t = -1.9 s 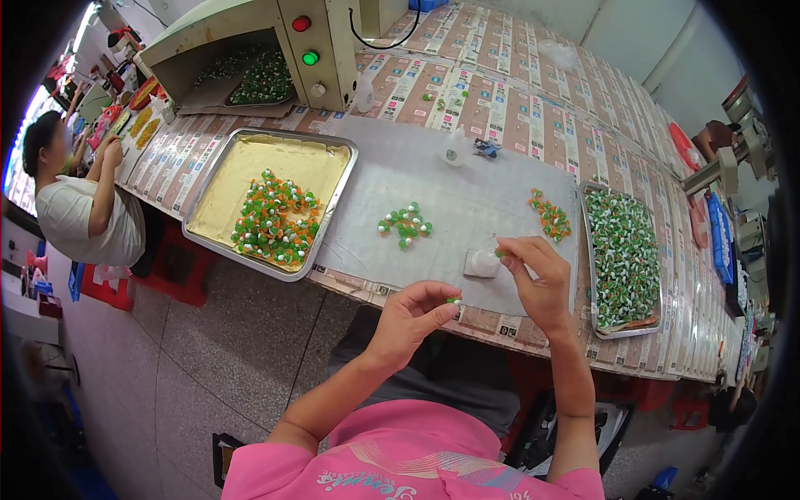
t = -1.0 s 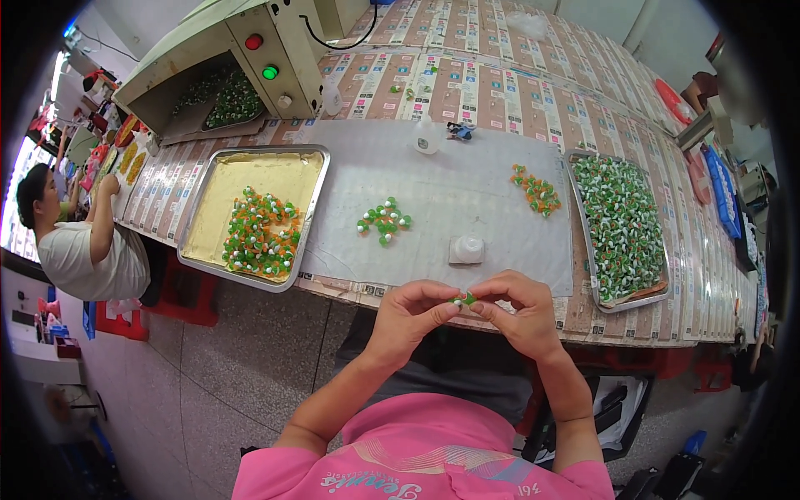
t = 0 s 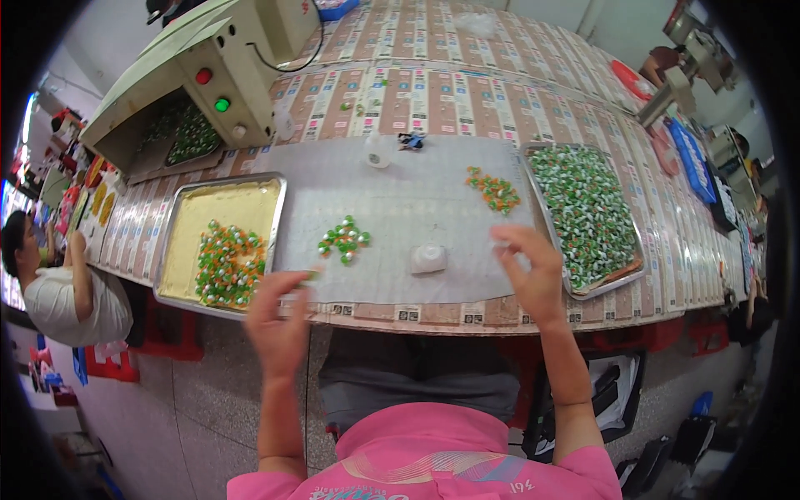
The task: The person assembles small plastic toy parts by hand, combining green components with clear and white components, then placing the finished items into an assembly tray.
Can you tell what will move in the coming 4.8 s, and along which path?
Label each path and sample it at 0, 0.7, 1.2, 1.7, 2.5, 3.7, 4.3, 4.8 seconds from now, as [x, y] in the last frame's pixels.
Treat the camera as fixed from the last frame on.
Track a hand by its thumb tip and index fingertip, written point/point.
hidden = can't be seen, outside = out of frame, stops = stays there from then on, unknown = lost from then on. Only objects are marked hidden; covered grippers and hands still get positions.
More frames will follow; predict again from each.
green and white toy part: hidden hidden hidden [336, 265] [377, 307] [399, 316] [412, 321] [421, 327]
green and orange toy part: hidden hidden hidden [469, 265] [453, 257] [419, 298] [422, 317] [429, 324]
left hand: [304, 291]/[302, 278] [288, 278]/[284, 258] [319, 269]/[313, 245] [328, 278]/[330, 261] [374, 315]/[376, 299] [392, 322]/[395, 304] [406, 327]/[410, 311] [417, 335]/[417, 323]
right hand: [492, 258]/[490, 239] [501, 226]/[501, 210] [503, 227]/[501, 218] [475, 265]/[470, 258] [455, 263]/[452, 243] [429, 301]/[421, 283] [432, 324]/[426, 310] [440, 326]/[430, 317]

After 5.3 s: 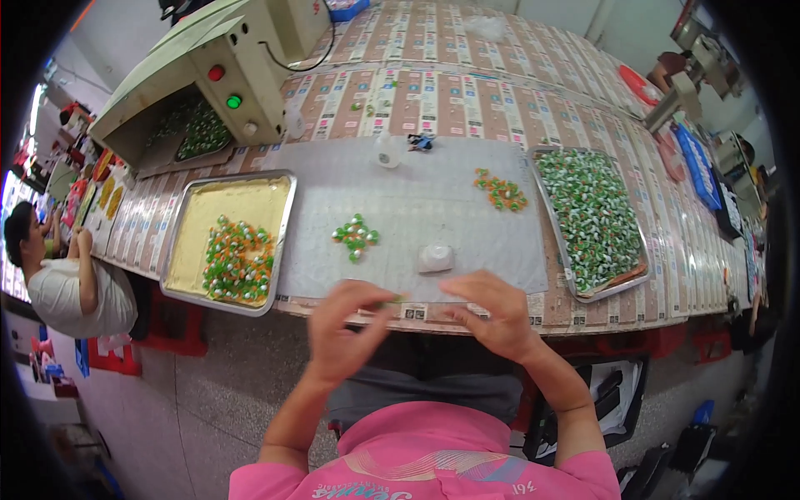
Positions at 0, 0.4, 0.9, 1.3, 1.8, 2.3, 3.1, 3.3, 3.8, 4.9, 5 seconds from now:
green and white toy part: [391, 301] [211, 280] hidden hidden hidden hidden hidden hidden hidden hidden hidden
green and orange toy part: [401, 299] [215, 273] hidden hidden hidden hidden hidden hidden hidden hidden hidden
green and white toy part: hidden hidden hidden [351, 259] [370, 284] [392, 313] [422, 305] [421, 309] [434, 313] hidden hidden
green and orange toy part: hidden hidden [499, 236] [485, 277] [452, 254] [435, 259] [433, 302] [433, 306] [443, 312] hidden hidden
left hand: [380, 309]/[382, 294] [217, 274]/[212, 263] [283, 278]/[277, 258] [352, 265]/[350, 250] [361, 290]/[359, 279] [392, 320]/[395, 301] [413, 312]/[416, 296] [416, 315]/[417, 302] [427, 321]/[429, 309] [329, 252]/[328, 237] [332, 249]/[331, 235]
right hand: [455, 303]/[453, 284] [526, 217]/[522, 194] [503, 245]/[502, 229] [486, 285]/[486, 269] [459, 261]/[456, 245] [441, 259]/[434, 245] [440, 310]/[439, 294] [441, 313]/[438, 300] [452, 318]/[447, 306] [475, 283]/[476, 267] [473, 287]/[472, 271]

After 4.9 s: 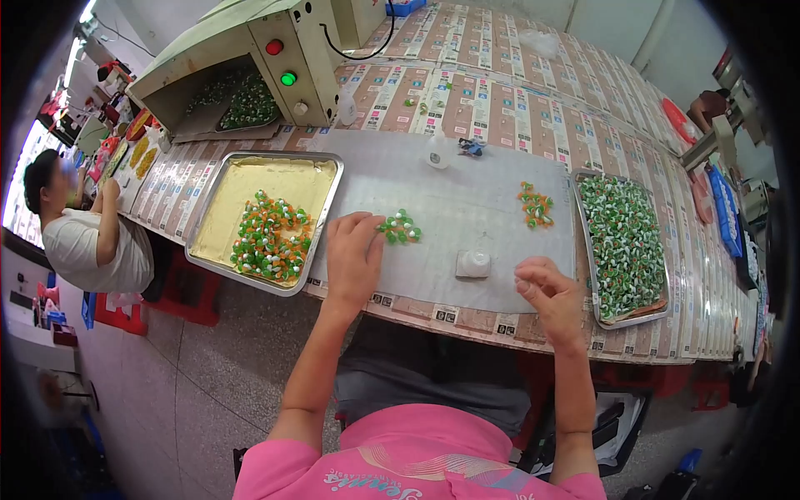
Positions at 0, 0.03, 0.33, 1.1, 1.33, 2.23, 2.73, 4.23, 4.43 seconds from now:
green and white toy part: [382, 226] [384, 227] [380, 235] [440, 297] [445, 298] [463, 309] [467, 316] [386, 269] [292, 236]
green and orange toy part: hidden hidden [514, 276] [485, 252] [486, 257] [479, 304] [480, 312] [403, 265] [309, 233]
left hand: [378, 237]/[380, 222] [381, 235]/[383, 221] [382, 242]/[387, 231] [434, 303]/[438, 287] [439, 300]/[446, 286] [462, 312]/[464, 300] [466, 319]/[471, 307] [390, 278]/[387, 264] [297, 243]/[291, 231]
right hand: [516, 288]/[519, 272] [514, 291]/[516, 275] [514, 284]/[512, 267] [490, 257]/[487, 241] [493, 265]/[492, 248] [486, 311]/[483, 298] [490, 314]/[485, 307] [563, 259]/[564, 249] [575, 244]/[575, 231]

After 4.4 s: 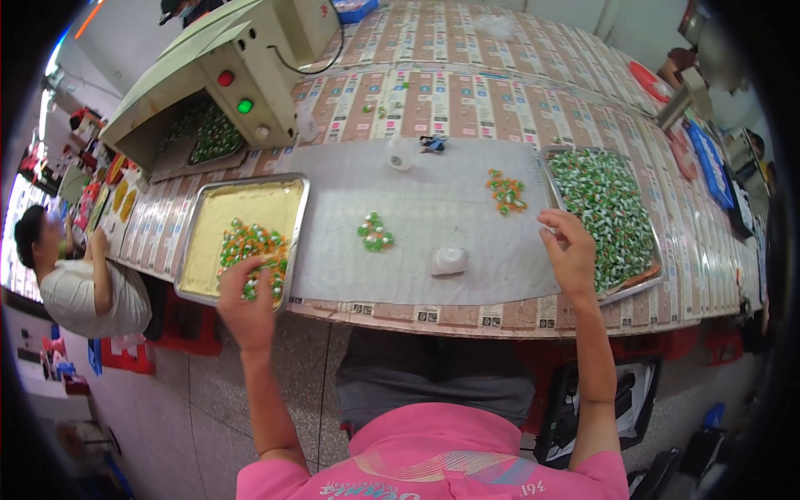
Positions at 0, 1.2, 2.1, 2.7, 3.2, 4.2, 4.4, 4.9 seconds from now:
green and white toy part: hidden [367, 247] [408, 313] [427, 308] [435, 313] [437, 316] [427, 316] [244, 272]
green and orange toy part: hidden [499, 274] [444, 253] [445, 301] [447, 310] [450, 316] [440, 314] [253, 267]
left hand: [264, 272]/[256, 262] [365, 257]/[368, 242] [411, 321]/[412, 301] [421, 314]/[424, 299] [430, 318]/[431, 304] [435, 325]/[436, 306] [421, 327]/[423, 308] [250, 281]/[242, 271]
right hand: [546, 231]/[543, 218] [497, 286]/[492, 269] [453, 260]/[447, 245] [455, 310]/[451, 294] [458, 318]/[453, 305] [466, 324]/[461, 314] [458, 318]/[456, 308] [541, 228]/[544, 205]

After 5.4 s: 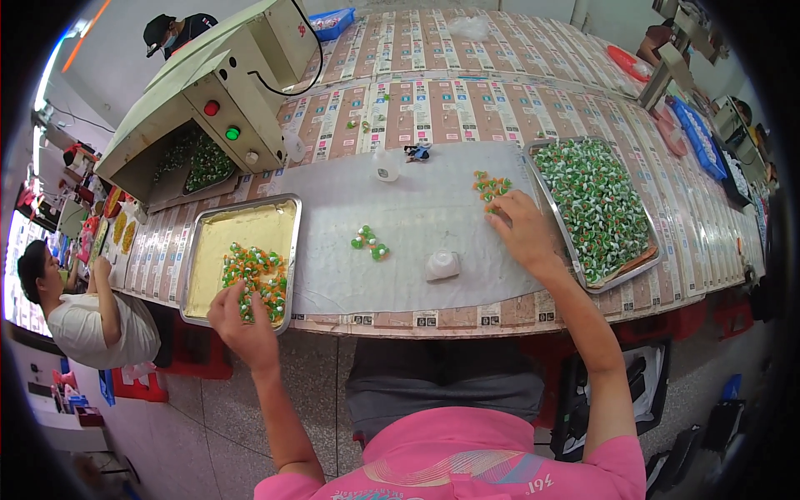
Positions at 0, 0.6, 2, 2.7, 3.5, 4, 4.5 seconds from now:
green and white toy part: hidden hidden [408, 307] [429, 313] [441, 320] [434, 316] [415, 304]
green and orange toy part: [491, 207] [502, 254] [447, 257] [443, 308] [451, 317] [447, 310] [428, 303]
left hand: [255, 296]/[244, 284] [381, 261]/[380, 247] [403, 314]/[404, 299] [421, 319]/[421, 303] [436, 328]/[434, 320] [439, 325]/[435, 306] [408, 315]/[407, 302]
right hand: [497, 218]/[497, 206] [503, 261]/[504, 252] [455, 261]/[447, 249] [451, 317]/[447, 301] [461, 320]/[455, 314] [458, 321]/[457, 311] [465, 308]/[462, 295]

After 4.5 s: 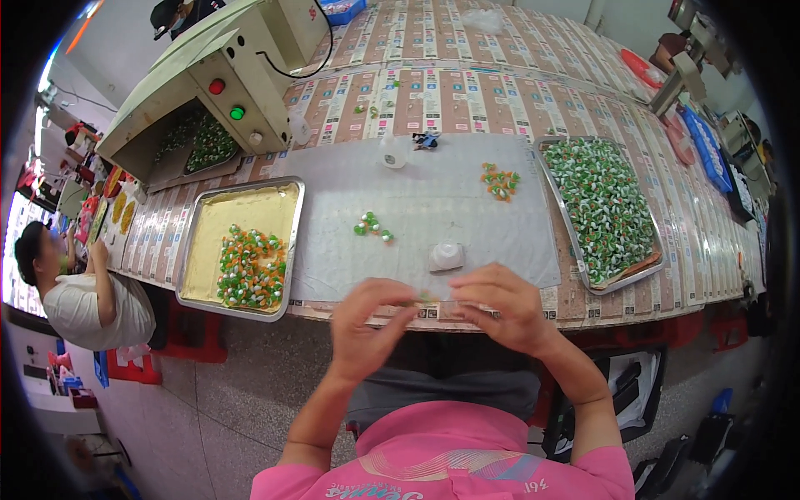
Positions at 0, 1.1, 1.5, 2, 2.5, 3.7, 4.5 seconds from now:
green and white toy part: [360, 229] [360, 229] [362, 237] [375, 268] [390, 302] [440, 302] [451, 316]
green and orange toy part: hidden [510, 219] [501, 253] [458, 252] [441, 250] [453, 297] [459, 313]
left hand: [407, 309]/[406, 295] [352, 255]/[350, 238] [359, 248]/[360, 232] [370, 299]/[367, 283] [382, 307]/[389, 292] [432, 306]/[437, 291] [448, 320]/[451, 311]
right hand: [466, 303]/[464, 289] [509, 225]/[516, 215] [498, 265]/[498, 247] [464, 261]/[456, 240] [452, 257]/[442, 242] [459, 307]/[460, 289] [475, 313]/[468, 310]

